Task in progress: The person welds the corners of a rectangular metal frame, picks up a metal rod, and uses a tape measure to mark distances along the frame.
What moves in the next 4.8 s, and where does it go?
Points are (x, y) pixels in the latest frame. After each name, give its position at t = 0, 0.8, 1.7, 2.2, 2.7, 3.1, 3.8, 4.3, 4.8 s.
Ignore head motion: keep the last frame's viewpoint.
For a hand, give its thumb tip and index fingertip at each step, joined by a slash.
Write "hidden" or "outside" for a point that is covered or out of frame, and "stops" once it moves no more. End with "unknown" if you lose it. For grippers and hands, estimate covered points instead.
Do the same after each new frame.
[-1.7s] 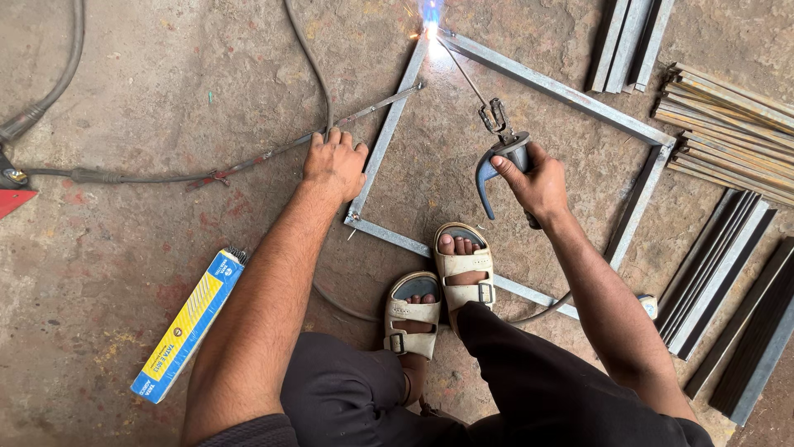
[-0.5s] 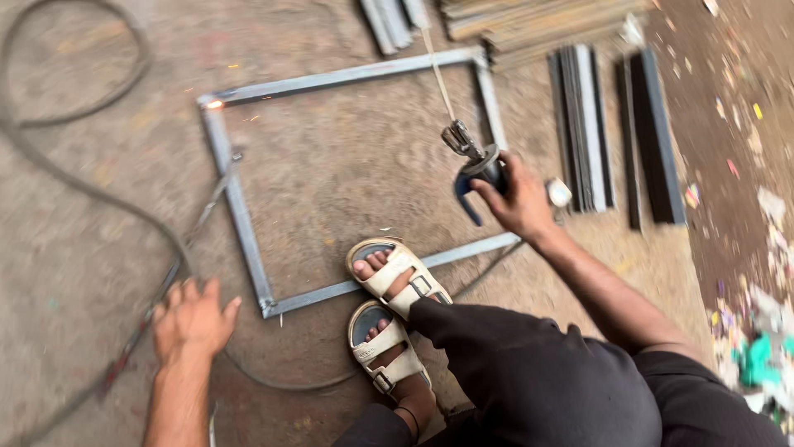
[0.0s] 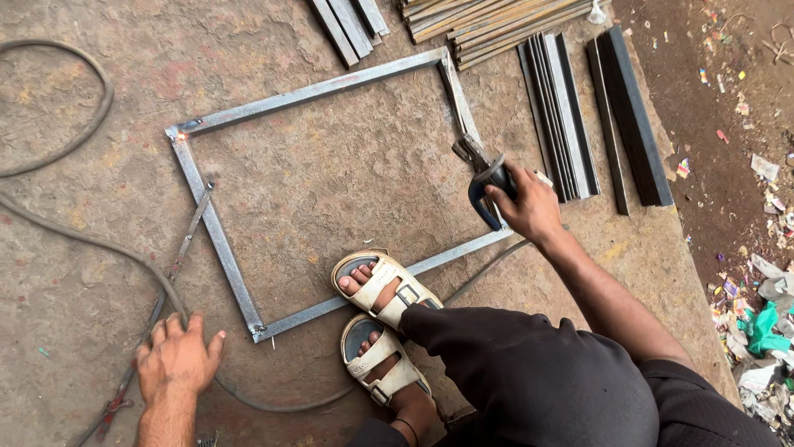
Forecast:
welding electrode holder: (489, 176) (484, 173) (481, 174) (479, 176) (474, 179) (477, 171) (484, 182) (608, 246) (624, 302)
left hand: (222, 335)/(196, 314) (211, 350)/(187, 332) (211, 352)/(187, 335) (210, 353)/(186, 336) (205, 352)/(180, 337) (204, 350)/(173, 325) (202, 349)/(174, 322) (204, 357)/(168, 334) (184, 373)/(146, 351)
right hand: (489, 192)/(506, 161) (482, 185)/(498, 159) (481, 185)/(495, 160) (478, 185)/(493, 161) (473, 192)/(487, 166) (473, 186)/(488, 156) (484, 198)/(494, 167) (593, 255)/(618, 246) (613, 304)/(647, 295)

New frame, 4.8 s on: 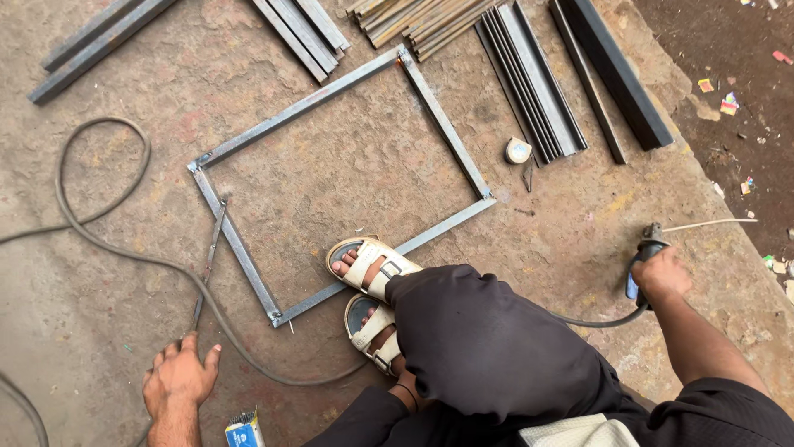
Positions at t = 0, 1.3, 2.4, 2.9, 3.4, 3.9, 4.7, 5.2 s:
left hand: (216, 349)/(189, 334) (212, 358)/(185, 347) (266, 167)/(240, 141) (282, 166)/(250, 123) (229, 198)/(196, 175) (219, 197)/(188, 178) (220, 207)/(190, 188) (236, 193)/(205, 168)
right hand: (635, 258)/(676, 243) (612, 257)/(646, 244) (404, 36)/outside (439, 178)/(438, 160) (458, 185)/(454, 166) (465, 163)/(459, 141) (452, 167)/(445, 146) (441, 147)/(425, 114)

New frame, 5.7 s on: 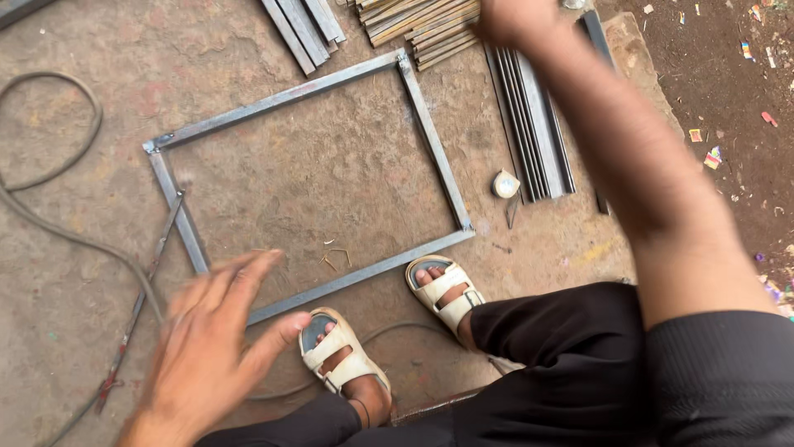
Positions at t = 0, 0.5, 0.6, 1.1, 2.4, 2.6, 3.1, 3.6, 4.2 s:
metal grounding strip with cable: (145, 292) (145, 292) (145, 292) (145, 292) (145, 292) (145, 292) (145, 292) (165, 294) (158, 285)
thin rusty metal rod: hidden hidden hidden hidden outside outside (533, 69) (572, 95) (572, 95)
left hand: (294, 311)/(264, 248) (238, 227)/(212, 190) (220, 234)/(196, 204) (209, 254)/(190, 233) (244, 259)/(212, 238) (250, 257)/(218, 230) (262, 254)/(232, 223) (193, 262)/(180, 248) (166, 251)/(149, 251)
right hand: (472, 47)/(482, 23) (416, 92)/(422, 74) (390, 89)/(402, 72) (371, 70)/(386, 38) (398, 36)/(410, 26) (410, 47)/(421, 36) (539, 170)/(518, 160) (500, 199)/(498, 180) (424, 252)/(428, 235)

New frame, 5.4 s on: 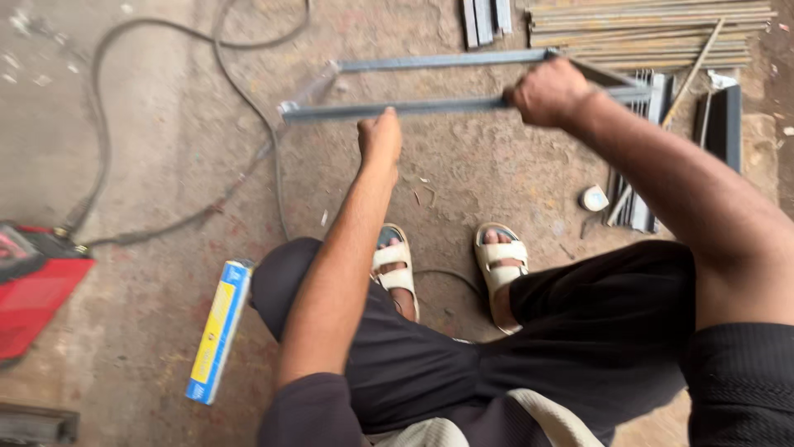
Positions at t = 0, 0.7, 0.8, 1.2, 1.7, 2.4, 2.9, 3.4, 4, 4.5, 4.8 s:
rectangular metal frame: (457, 83) (444, 98) (441, 104) (441, 97) (436, 99) (440, 92) stops
left hand: (399, 116)/(382, 123) (334, 110)/(346, 126) (333, 117)/(347, 131) (328, 119)/(367, 133) (320, 121)/(365, 137) (313, 125)/(366, 130) stops
right hand: (517, 98)/(522, 102) (508, 152)/(506, 144) (517, 149)/(509, 145) (547, 133)/(528, 130) (533, 155)/(530, 139) (539, 144)/(543, 131) (541, 143)/(543, 131) (540, 147)/(540, 135) (538, 148)/(537, 134) (538, 149)/(538, 137) (538, 148)/(543, 140)

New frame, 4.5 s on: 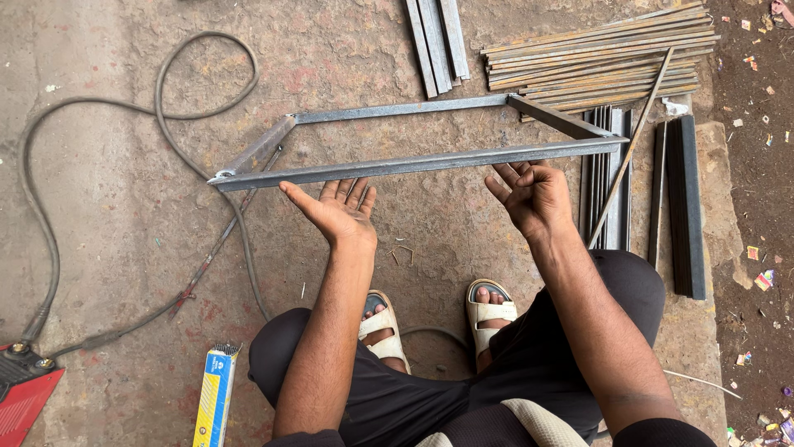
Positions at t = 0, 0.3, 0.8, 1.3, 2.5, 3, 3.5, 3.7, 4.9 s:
rectangular metal frame: (411, 137) (411, 136) (413, 137) (413, 136) (410, 173) (421, 161) (376, 179) stops
left hand: (287, 190)/(336, 177) (288, 190)/(337, 176) (288, 190)/(338, 177) (289, 190)/(337, 179) (382, 206)/(379, 221) (439, 257)/(415, 231) (442, 243)/(420, 222) (438, 234)/(420, 224) (406, 251)/(388, 238)
right hand: (521, 185)/(519, 172) (521, 183)/(525, 175) (521, 184)/(515, 166) (522, 183)/(525, 171) (512, 239)/(486, 188) (673, 218)/(671, 150) (717, 150)/(763, 83) outside (457, 74)/(465, 58)

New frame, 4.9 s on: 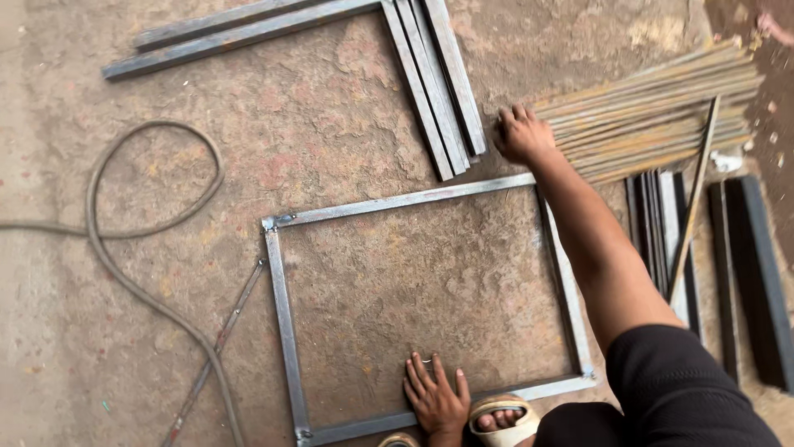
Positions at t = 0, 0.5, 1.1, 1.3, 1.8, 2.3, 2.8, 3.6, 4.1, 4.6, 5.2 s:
pair of thin rusty metal rods: hidden hidden hidden hidden (626, 69) (621, 64) (626, 71) (619, 61) (568, 93) (470, 188) (433, 220)
left hand: (459, 371)/(433, 354) (451, 360)/(427, 344) (449, 362)/(425, 346) (450, 361)/(426, 346) (452, 361)/(428, 346) (448, 363)/(425, 347) (446, 364)/(423, 348) (449, 367)/(425, 353) (455, 376)/(429, 358) (448, 376)/(423, 360) (448, 384)/(422, 368)
right hand: (495, 133)/(502, 110) (478, 124)/(490, 92) (488, 144)/(504, 109) (496, 140)/(509, 112) (495, 145)/(512, 118) (494, 137)/(512, 124) (494, 143)/(518, 127) (491, 135)/(529, 139) (481, 148)/(513, 149) (382, 321)/(403, 287) (428, 263)/(411, 227)

